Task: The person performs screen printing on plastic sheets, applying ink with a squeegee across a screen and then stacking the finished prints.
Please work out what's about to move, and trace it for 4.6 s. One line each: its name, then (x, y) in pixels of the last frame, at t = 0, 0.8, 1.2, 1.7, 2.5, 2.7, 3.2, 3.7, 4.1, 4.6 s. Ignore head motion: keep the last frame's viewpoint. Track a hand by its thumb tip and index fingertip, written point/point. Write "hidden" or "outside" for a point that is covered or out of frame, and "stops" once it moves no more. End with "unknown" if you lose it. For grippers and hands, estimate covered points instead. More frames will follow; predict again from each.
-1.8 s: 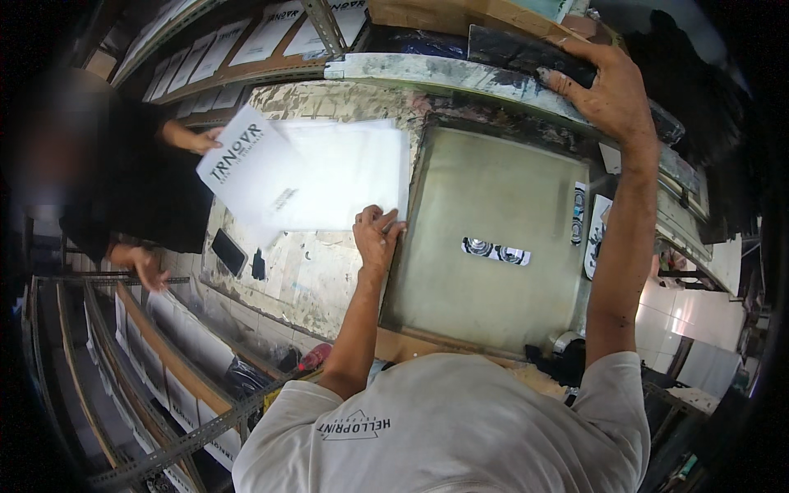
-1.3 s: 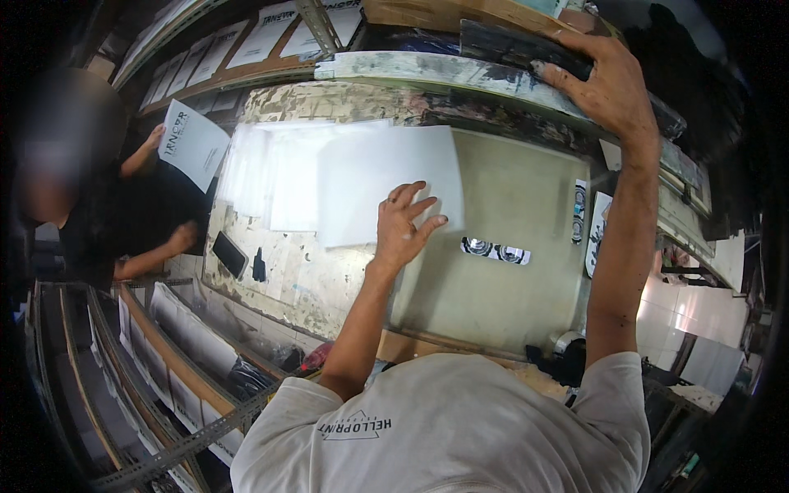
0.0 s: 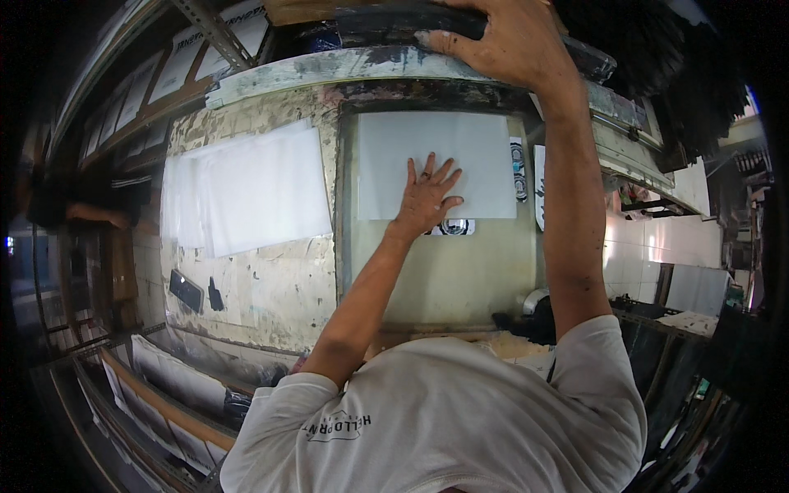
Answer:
ink-stained screen printing frame: (422, 68) (422, 71) (407, 131) (417, 165) (412, 165) (412, 161) (399, 131) (436, 78) (438, 54) (414, 52)
black squeegee: (478, 30) (479, 33) (469, 122) (447, 222) (447, 96) (444, 141) (459, 136) (481, 43) (476, 15) (479, 10)
white plastic sheet: (436, 165) (436, 167) (428, 189) (428, 189) (428, 189) (428, 189) (428, 189) (437, 168) (445, 168) (290, 205)
left hand: (461, 202)/(458, 171) (427, 217)/(415, 177) (311, 190)/(256, 178) (346, 259)/(306, 239) (346, 261)/(308, 242) (342, 257)/(306, 239) (296, 193)/(249, 183) (374, 209)/(363, 206) (356, 199)/(354, 199) (229, 249)/(222, 253)
right hand: (430, 41)/(444, 4) (430, 41)/(443, 3) (447, 133)/(434, 88) (437, 229)/(420, 197) (436, 101)/(423, 83) (438, 146)/(421, 128) (434, 163)/(439, 104) (425, 53)/(444, 17) (411, 20)/outside (422, 12)/outside

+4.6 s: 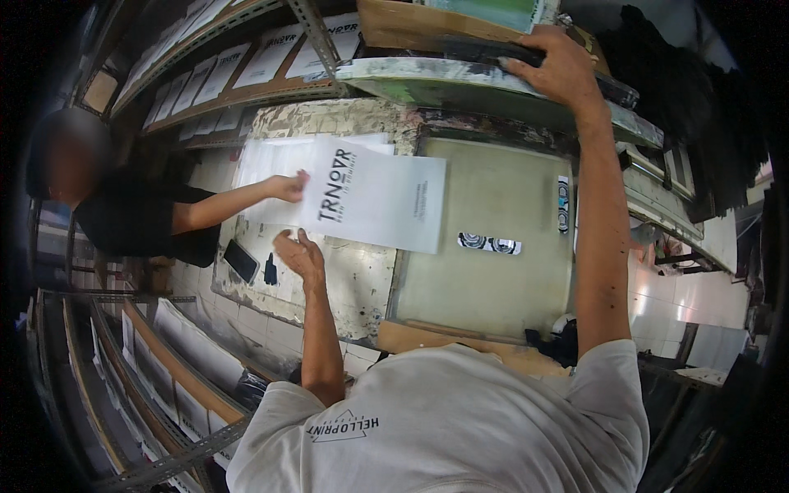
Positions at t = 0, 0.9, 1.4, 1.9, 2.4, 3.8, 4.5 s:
ink-stained screen printing frame: (493, 92) (493, 90) (500, 90) (504, 87) (498, 89) (472, 190) (474, 179)
black squeegee: (542, 65) (544, 60) (542, 59) (560, 62) (566, 64) (509, 131) (503, 225)
white plastic sheet: (374, 197) (141, 155) hidden hidden hidden hidden hidden
white plastic sheet: (290, 160) (328, 183) (402, 190) (491, 186) (495, 194) hidden hidden
left hand: (298, 231)/(290, 233) (371, 214)/(368, 211) (440, 225)/(437, 203) (524, 231)/(532, 211) (528, 244)/(535, 223) (407, 264)/(373, 236) (396, 248)/(362, 222)
right hand: (502, 62)/(519, 39) (511, 61)/(526, 38) (506, 59)/(525, 45) (502, 51)/(517, 37) (505, 51)/(521, 37) (500, 139)/(493, 111) (494, 234)/(486, 205)

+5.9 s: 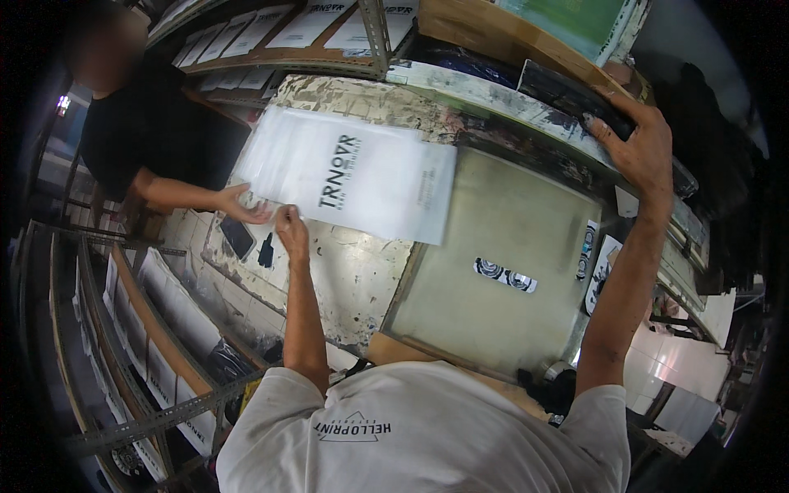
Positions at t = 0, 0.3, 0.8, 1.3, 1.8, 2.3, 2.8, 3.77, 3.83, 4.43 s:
ink-stained screen printing frame: (530, 113) (530, 112) (533, 113) (532, 115) (543, 120) (568, 131) (564, 131) (507, 215) (506, 214) (502, 211)
black squeegee: (592, 113) (593, 111) (605, 113) (606, 113) (609, 111) (615, 117) (613, 118) (516, 273) (517, 269) (550, 158)
white plastic sheet: (376, 185) (348, 177) (348, 177) hidden hidden hidden hidden hidden hidden hidden
white plastic sheet: hidden hidden (358, 174) (354, 176) (440, 200) (519, 216) (522, 220) hidden hidden hidden
left hand: (293, 205)/(291, 204) (333, 204)/(323, 196) (385, 218)/(383, 214) (377, 198)/(375, 198) (464, 242)/(467, 219) (535, 269)/(547, 248) (539, 279)/(551, 257) (414, 275)/(383, 235) stops
right hand: (586, 121)/(598, 93) (588, 121)/(604, 94) (588, 118)/(606, 91) (588, 115)/(609, 88) (589, 114)/(608, 88) (586, 105)/(606, 83) (586, 108)/(606, 87) (503, 281)/(503, 242) (506, 279)/(506, 242) (541, 158)/(539, 132)

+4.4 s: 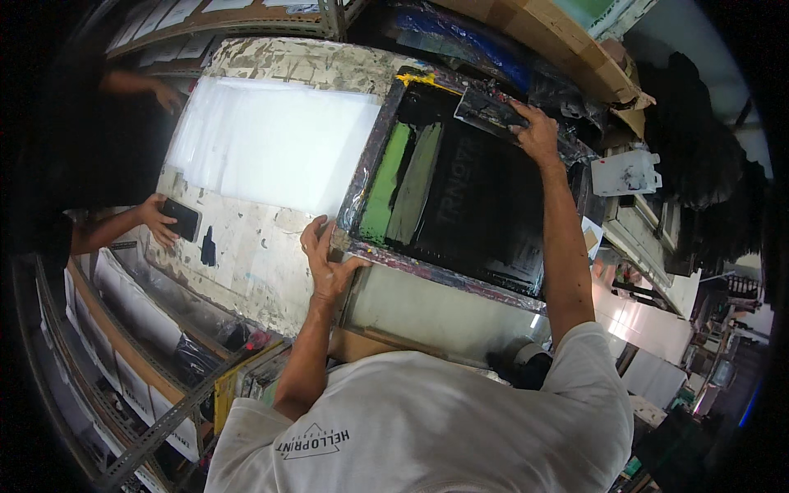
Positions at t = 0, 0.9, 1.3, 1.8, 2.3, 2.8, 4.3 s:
ink-stained screen printing frame: (469, 187) (518, 159) (573, 121) (547, 89) (520, 79) (528, 83) (574, 111)
black squeegee: (523, 128) (576, 183) (629, 114) (625, 85) (614, 89) (616, 86) (634, 107)
white plastic sheet: hidden (506, 240) (493, 199) (454, 186) (266, 166) (266, 166) hidden
white plastic sheet: (290, 145) (290, 145) (290, 145) (290, 145) (290, 145) (297, 146) (472, 181)
left hand: (372, 262)/(335, 221) (374, 179)/(330, 153) (410, 215)/(401, 215) (358, 192)/(357, 195) (300, 194)/(284, 181) (332, 183)/(330, 181) (497, 224)/(508, 194)
right hand: (513, 127)/(512, 99) (546, 206)/(576, 151) (595, 104)/(621, 80) (602, 100)/(624, 72) (598, 101)/(619, 70) (598, 99)/(623, 72) (600, 90)/(620, 64)

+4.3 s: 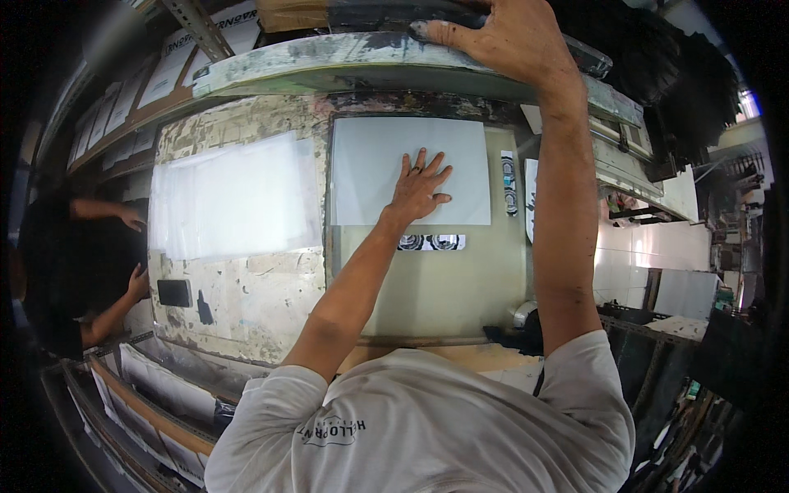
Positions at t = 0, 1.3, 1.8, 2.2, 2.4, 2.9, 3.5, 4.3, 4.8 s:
ink-stained screen printing frame: (417, 64) (403, 171) (405, 171) (400, 175) (399, 174) (401, 166) (421, 92) (382, 68) (381, 67)
black squeegee: (475, 25) (443, 224) (436, 184) (435, 103) (438, 106) (453, 228) (473, 54) (463, 34) (470, 32)
white plastic sheet: (411, 171) hidden hidden hidden hidden hidden (425, 178) (296, 186) (296, 186)
left hand: (449, 201)/(450, 169) (323, 267)/(283, 235) (334, 277)/(297, 252) (335, 277)/(297, 253) (335, 277)/(300, 255) (308, 252)/(270, 235) (355, 220)/(340, 209) (223, 243)/(203, 242) (317, 232)/(311, 230)
right hand: (423, 31)/outside (431, 228)/(421, 203) (430, 194)/(418, 158) (426, 113)/(415, 83) (430, 114)/(419, 94) (439, 236)/(424, 202) (428, 74)/(441, 28) (437, 56)/(455, 14) (440, 55)/(461, 13)

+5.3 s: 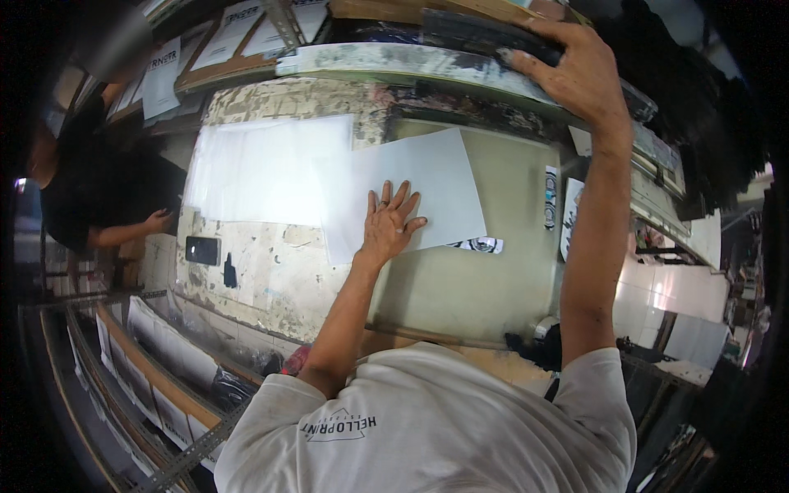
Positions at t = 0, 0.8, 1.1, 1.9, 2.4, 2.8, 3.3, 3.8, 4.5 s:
ink-stained screen printing frame: (469, 71) (485, 71) (482, 68) (451, 165) (450, 172) (445, 174) (447, 168) (455, 154) (454, 70)
black squeegee: (540, 47) (541, 45) (542, 41) (492, 207) (481, 194) (489, 108) (488, 161) (511, 179) (539, 59)
white plastic sheet: (404, 195) (471, 182) (470, 181) hidden hidden hidden hidden (451, 224) (470, 181)
left hand: (427, 222)/(417, 193) (493, 222)/(497, 192) (494, 222)/(497, 193) (367, 241)/(327, 202) (377, 262)/(339, 232) (377, 263)/(338, 232) (377, 258)/(337, 229) (345, 194)/(291, 175) (406, 213)/(395, 202)
right hand: (512, 58)/(533, 27) (504, 45)/(524, 18) (508, 47)/(530, 20) (485, 213)/(483, 186) (472, 206)/(467, 170) (478, 119)/(472, 88) (479, 165)/(466, 143) (484, 206)/(497, 150) (517, 72)/(523, 33)

